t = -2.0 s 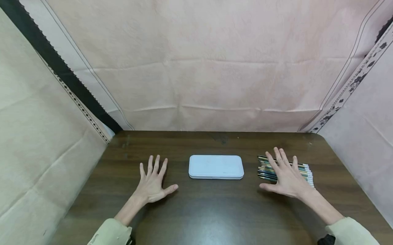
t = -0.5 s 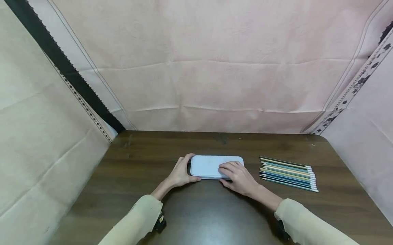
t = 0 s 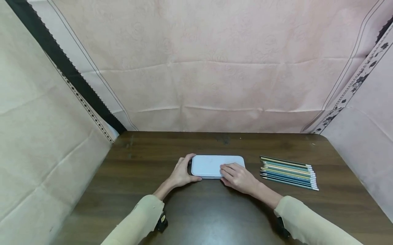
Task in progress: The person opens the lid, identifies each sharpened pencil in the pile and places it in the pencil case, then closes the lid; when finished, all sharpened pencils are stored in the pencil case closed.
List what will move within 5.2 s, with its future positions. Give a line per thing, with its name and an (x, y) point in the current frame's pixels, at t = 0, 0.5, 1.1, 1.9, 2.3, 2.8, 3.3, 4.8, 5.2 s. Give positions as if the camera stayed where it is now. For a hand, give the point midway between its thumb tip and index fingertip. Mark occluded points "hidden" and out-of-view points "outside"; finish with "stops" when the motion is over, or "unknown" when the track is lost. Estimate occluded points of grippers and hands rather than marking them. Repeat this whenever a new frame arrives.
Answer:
light blue pencil case with hinged lid: (218, 166) (217, 165) (217, 165) (217, 158) stops
right hand: (218, 174) (218, 172) (234, 159) (241, 142) (241, 142) (246, 145) (287, 180) (295, 187) (295, 186)

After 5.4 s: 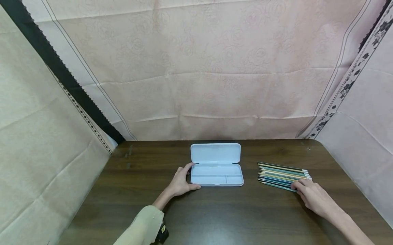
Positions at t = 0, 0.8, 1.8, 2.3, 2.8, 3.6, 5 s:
teal sharpened pencil: (286, 189) (285, 187) (265, 177) (246, 174) (232, 172) (222, 172) (217, 174)
right hand: (293, 191) (294, 189) (269, 178) (250, 175) (237, 173) (226, 171) (240, 169)

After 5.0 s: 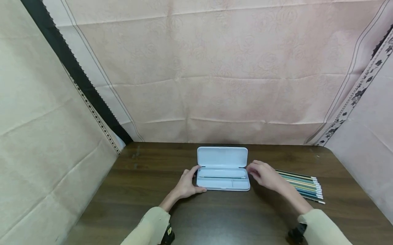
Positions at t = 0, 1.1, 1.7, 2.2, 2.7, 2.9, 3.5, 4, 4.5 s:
dark teal sharpened pencil: hidden (292, 191) (292, 191) (293, 191) (292, 191) (292, 190) (290, 186) (278, 184) (264, 180)
right hand: (247, 173) (308, 195) (309, 196) (309, 196) (310, 195) (309, 195) (304, 192) (289, 186) (271, 182)

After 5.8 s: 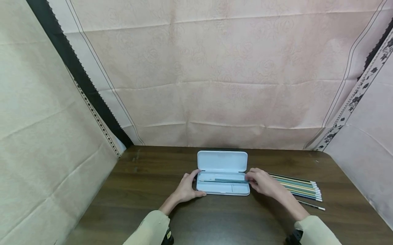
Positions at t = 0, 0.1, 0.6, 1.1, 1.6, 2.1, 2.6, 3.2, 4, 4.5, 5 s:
dark teal sharpened pencil: (237, 181) (236, 181) (229, 181) (224, 181) stops
right hand: (246, 182) (245, 182) (240, 182) (237, 181) (235, 181) (248, 178) (285, 186) (303, 193) stops

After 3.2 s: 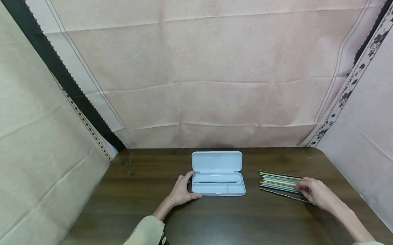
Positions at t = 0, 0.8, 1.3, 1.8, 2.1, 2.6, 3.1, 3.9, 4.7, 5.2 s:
teal sharpened pencil: (286, 189) (286, 189) (287, 189) (286, 189) (286, 189) (280, 186) (271, 184) (258, 180) (244, 179) (235, 179)
right hand: (297, 190) (299, 191) (298, 191) (297, 191) (296, 190) (288, 188) (278, 186) (262, 182) (250, 181) (241, 180)

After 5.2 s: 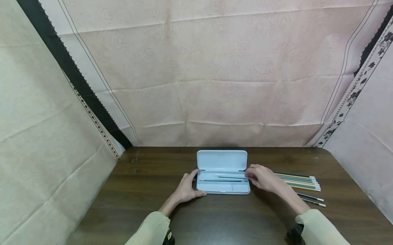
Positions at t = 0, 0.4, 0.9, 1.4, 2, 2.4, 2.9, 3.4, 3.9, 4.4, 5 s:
teal sharpened pencil: (239, 178) (234, 178) (226, 178) (224, 178) stops
right hand: (246, 179) (241, 178) (234, 178) (230, 177) (230, 178) (245, 174) (283, 180) (298, 184) stops

